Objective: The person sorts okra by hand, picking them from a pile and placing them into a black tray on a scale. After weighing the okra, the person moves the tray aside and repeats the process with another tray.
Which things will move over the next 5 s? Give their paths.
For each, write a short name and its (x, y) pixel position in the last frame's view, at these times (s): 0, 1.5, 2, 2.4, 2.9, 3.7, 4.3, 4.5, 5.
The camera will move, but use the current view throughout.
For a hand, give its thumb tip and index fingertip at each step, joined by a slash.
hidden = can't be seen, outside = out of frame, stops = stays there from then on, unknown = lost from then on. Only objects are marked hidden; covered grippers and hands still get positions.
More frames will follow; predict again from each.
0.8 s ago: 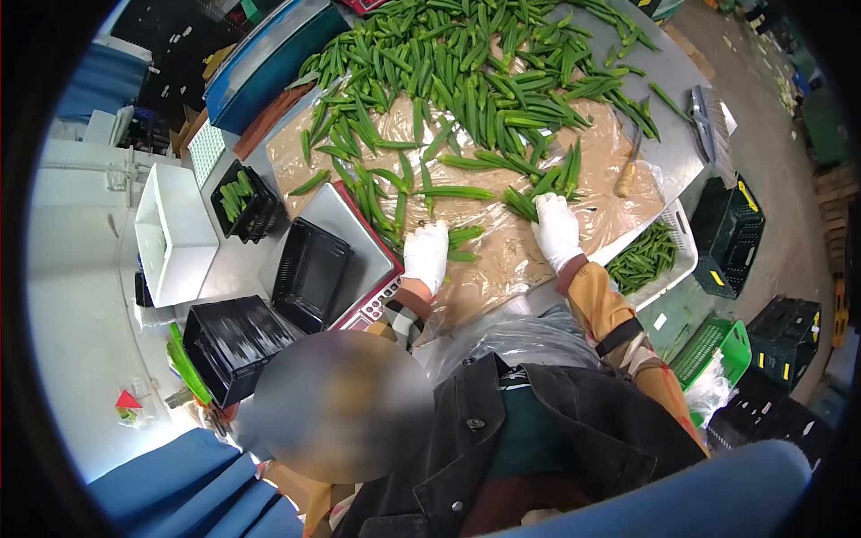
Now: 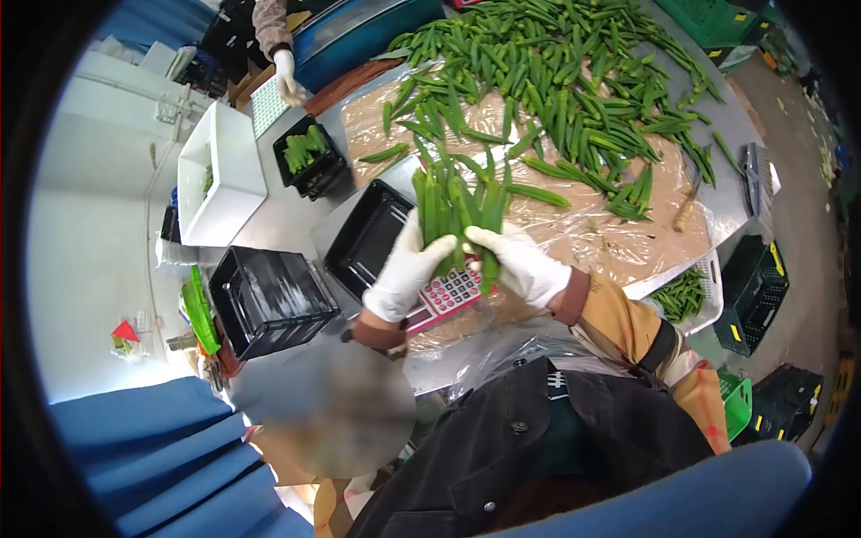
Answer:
black plastic tray: (373, 239) (372, 237) (399, 241) (401, 242) (401, 242) (410, 237) (314, 150) (298, 154) (295, 149)
bunch of okra: (457, 215) (399, 243) (399, 243) (399, 243) (399, 243) (405, 238) (313, 151) (298, 155) (296, 150)
okra pod: hidden (489, 266) (436, 225) hidden hidden hidden hidden hidden hidden
long okra pod: (538, 195) (538, 195) (538, 195) (526, 191) (549, 201) (496, 183) (496, 183) (496, 183) (539, 175)
left hand: (453, 240)/(446, 204) (353, 289)/(337, 275) (370, 293)/(355, 272) (336, 310)/(328, 297) (363, 296)/(344, 276) (385, 285)/(368, 266) (307, 190)/(308, 181) (300, 180)/(298, 180) (250, 287)/(244, 284)
right hand: (470, 232)/(465, 228) (501, 274)/(508, 259) (465, 234)/(452, 208) (540, 212)/(537, 182) (559, 216)/(564, 201) (452, 185)/(449, 181) (536, 217)/(528, 200) (553, 251)/(549, 238) (561, 223)/(560, 197)

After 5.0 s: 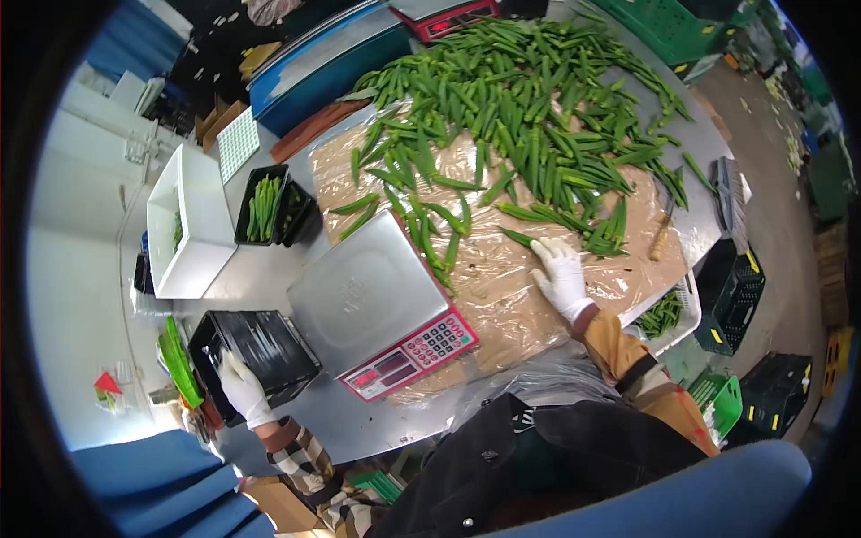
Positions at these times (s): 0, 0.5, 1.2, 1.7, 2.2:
long okra pod: (522, 239) (601, 234) hidden hidden hidden
black plastic tray: (215, 366) (170, 362) (350, 319) stops
handful of okra: hidden (623, 227) (640, 187) (600, 172) (620, 206)
left hand: (232, 354)/(225, 349) (203, 389)/(197, 385) (500, 208)/(494, 187) (551, 180)/(547, 164) (494, 223)/(489, 216)
right hand: (539, 270)/(537, 244) (568, 249)/(575, 237) (623, 201)/(635, 192) (585, 189)/(584, 171) (603, 220)/(613, 207)

